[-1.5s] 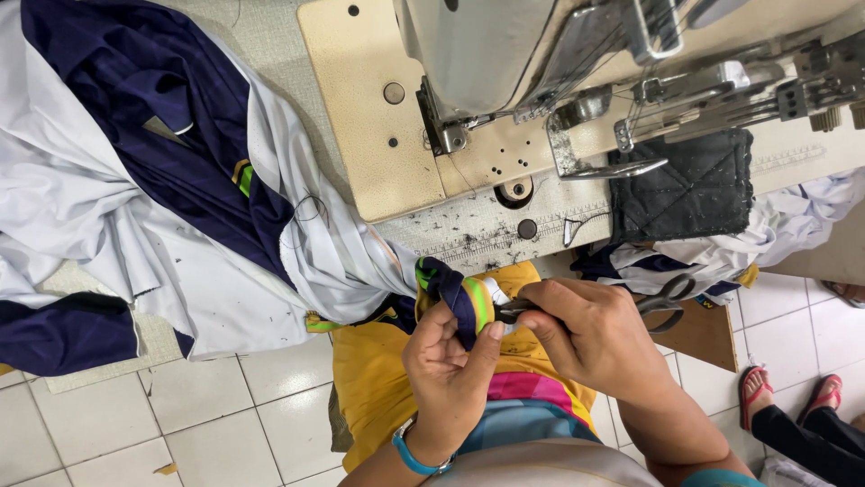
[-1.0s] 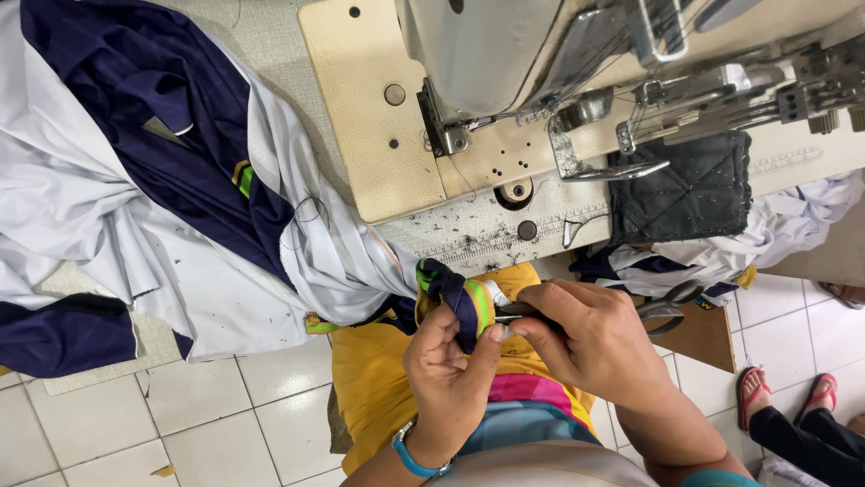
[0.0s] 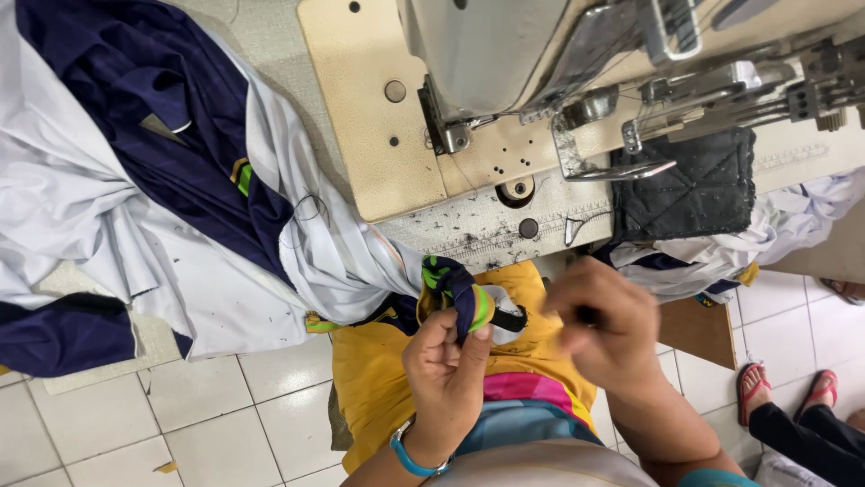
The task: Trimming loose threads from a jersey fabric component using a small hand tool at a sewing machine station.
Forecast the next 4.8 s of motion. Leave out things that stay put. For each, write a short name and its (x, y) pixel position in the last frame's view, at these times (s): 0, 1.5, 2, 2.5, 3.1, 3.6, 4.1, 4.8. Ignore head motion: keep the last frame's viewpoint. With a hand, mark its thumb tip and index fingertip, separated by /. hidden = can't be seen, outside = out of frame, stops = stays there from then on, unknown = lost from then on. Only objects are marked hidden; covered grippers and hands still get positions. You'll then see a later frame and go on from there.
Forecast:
black metal scissors: (589, 311) (585, 321) (563, 322) (576, 328) (568, 326) (586, 310) (593, 303) (611, 291)
left hand: (486, 328)/(485, 318) (464, 320)/(468, 300) (460, 320)/(466, 302) (454, 316)/(459, 300) (499, 334)/(475, 305) (495, 324)/(467, 307) (500, 327)/(471, 296) (499, 322)/(475, 298)
right hand: (558, 348)/(546, 315) (542, 324)/(535, 313) (510, 339)/(514, 314) (517, 329)/(516, 306) (534, 317)/(528, 317) (570, 311)/(557, 322) (533, 323)/(527, 318) (576, 290)/(556, 286)

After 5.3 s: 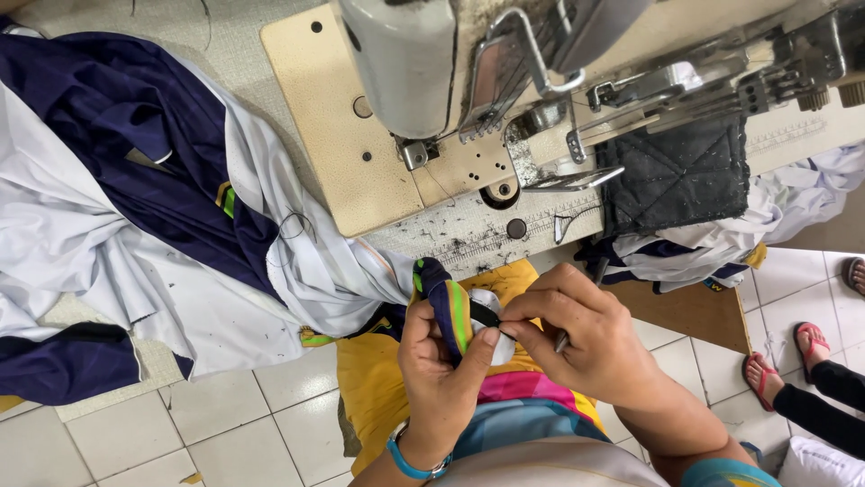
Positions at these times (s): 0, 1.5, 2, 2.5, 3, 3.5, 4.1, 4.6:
navy and white jersey with green trim: (265, 249) (260, 248) (262, 248) (264, 247) (263, 248) (262, 247) (199, 411) (221, 372)
black metal scissors: (573, 322) (561, 314) (568, 311) (582, 310) (566, 314) (553, 321) (478, 342) (489, 348)
left hand: (492, 331)/(463, 314) (494, 335)/(475, 329) (496, 334)/(474, 325) (497, 333)/(477, 315) (494, 335)/(472, 317) (420, 311)/(450, 285) (382, 394)/(372, 369) (345, 383)/(383, 344)
right hand: (510, 321)/(508, 316) (541, 302)/(527, 314) (550, 297)/(544, 313) (540, 294)/(538, 298) (518, 322)/(506, 296) (505, 307)/(499, 315) (421, 397)/(417, 375) (436, 382)/(426, 377)

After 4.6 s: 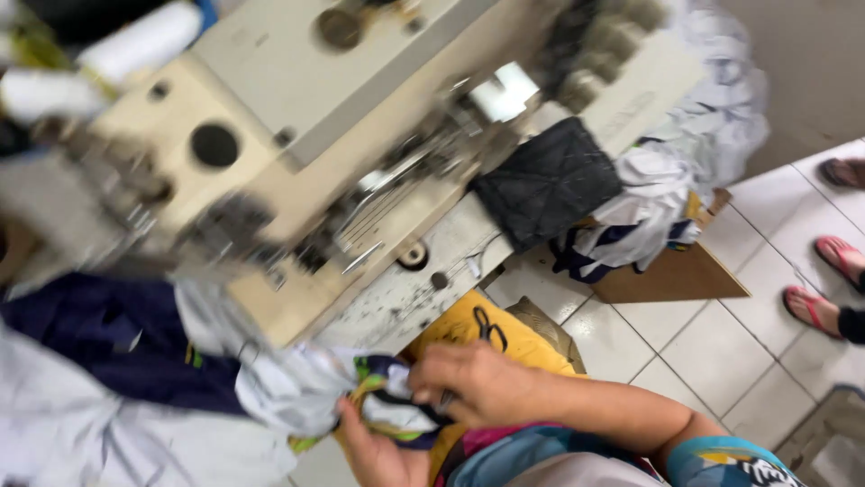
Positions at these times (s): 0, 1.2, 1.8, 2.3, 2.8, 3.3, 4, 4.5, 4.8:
navy and white jersey with green trim: (227, 386) (274, 272) stops
black metal scissors: (470, 360) (528, 340) (547, 326) (550, 318) (550, 315) (561, 300) (549, 313) (541, 315) (531, 312)
left hand: (342, 399)/(380, 362) (440, 338)/(443, 351) (436, 338)/(436, 346) (462, 343)/(443, 337) (467, 348)/(451, 327) (463, 344)/(447, 327) (458, 341)/(443, 320) stops
right hand: (421, 392)/(413, 388) (481, 341)/(475, 339) (522, 318)/(510, 325) (509, 330)/(504, 329) (489, 340)/(485, 321) (507, 318)/(496, 310) (529, 314)/(522, 322) (514, 316)/(510, 315) (494, 322)/(493, 325)

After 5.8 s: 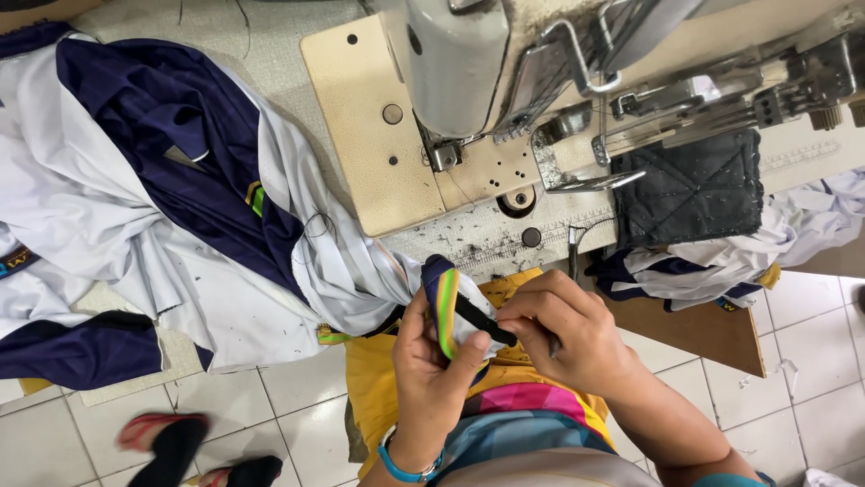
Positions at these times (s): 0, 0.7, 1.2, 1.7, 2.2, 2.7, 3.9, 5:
navy and white jersey with green trim: (289, 243) (290, 244) (293, 244) (293, 243) (292, 242) (291, 243) (288, 250) (336, 238)
black metal scissors: (562, 308) (574, 309) (601, 295) (585, 311) (580, 301) (570, 309) (576, 305) (557, 356)
left hand: (479, 331)/(450, 282) (482, 331)/(444, 280) (479, 332)/(441, 281) (474, 327)/(442, 276) (491, 335)/(444, 273) (484, 332)/(437, 274) (474, 332)/(464, 324) (435, 337)/(447, 333)
right hand: (510, 315)/(507, 315) (517, 326)/(522, 307) (547, 310)/(541, 298) (516, 322)/(509, 310) (551, 296)/(547, 294) (526, 310)/(518, 308) (534, 308)/(534, 326) (544, 330)/(529, 341)

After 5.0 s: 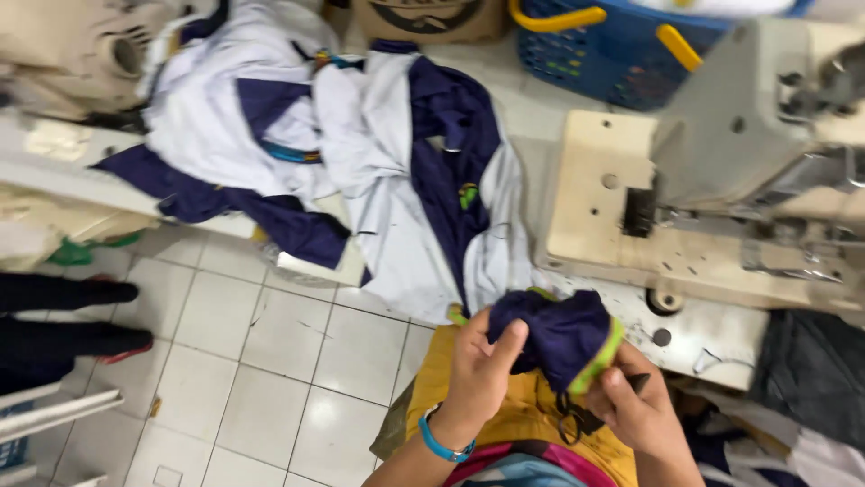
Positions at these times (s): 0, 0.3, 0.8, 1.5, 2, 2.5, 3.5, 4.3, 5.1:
navy and white jersey with green trim: (462, 233) (462, 242) (404, 243) (422, 231) (416, 231) (563, 225) (432, 238) stops
black metal scissors: (615, 396) (600, 374) (554, 322) (609, 334) (647, 319) (762, 395) (616, 338) (591, 337) (596, 342)
left hand: (523, 324)/(528, 331) (493, 312)/(492, 283) (453, 319)/(463, 308) (522, 316)/(508, 313) (527, 319)/(516, 301) (688, 350)/(657, 361) (511, 328)/(496, 303) (529, 339)/(518, 315) (530, 340)/(517, 313)
right hand: (610, 367)/(590, 378) (589, 368)/(586, 376) (529, 320)/(519, 317) (560, 320)/(560, 311) (596, 298)/(592, 312) (720, 342)/(717, 347) (561, 323)/(562, 318) (566, 317)/(559, 319) (545, 335)/(547, 315)

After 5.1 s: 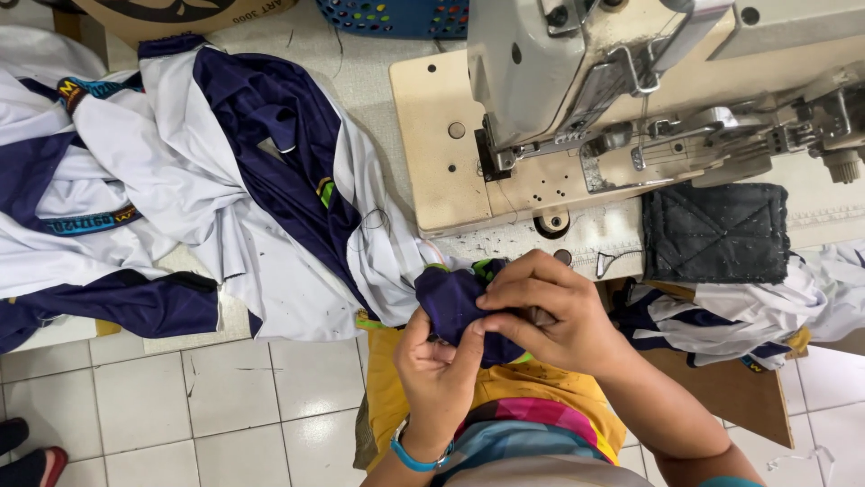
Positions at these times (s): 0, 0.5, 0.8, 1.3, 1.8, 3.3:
black metal scissors: (543, 317) (576, 280) (533, 332) (573, 297) (532, 302) (530, 321)
left hand: (480, 322)/(463, 295) (489, 327)/(471, 298) (491, 330)/(485, 315) (494, 328)/(488, 307) (399, 327)/(454, 287) (471, 325)/(465, 339)
right hand: (491, 319)/(490, 297) (536, 280)/(522, 294) (483, 321)/(484, 308) (542, 287)/(542, 285) (502, 348)/(492, 289) (525, 309)/(508, 306)

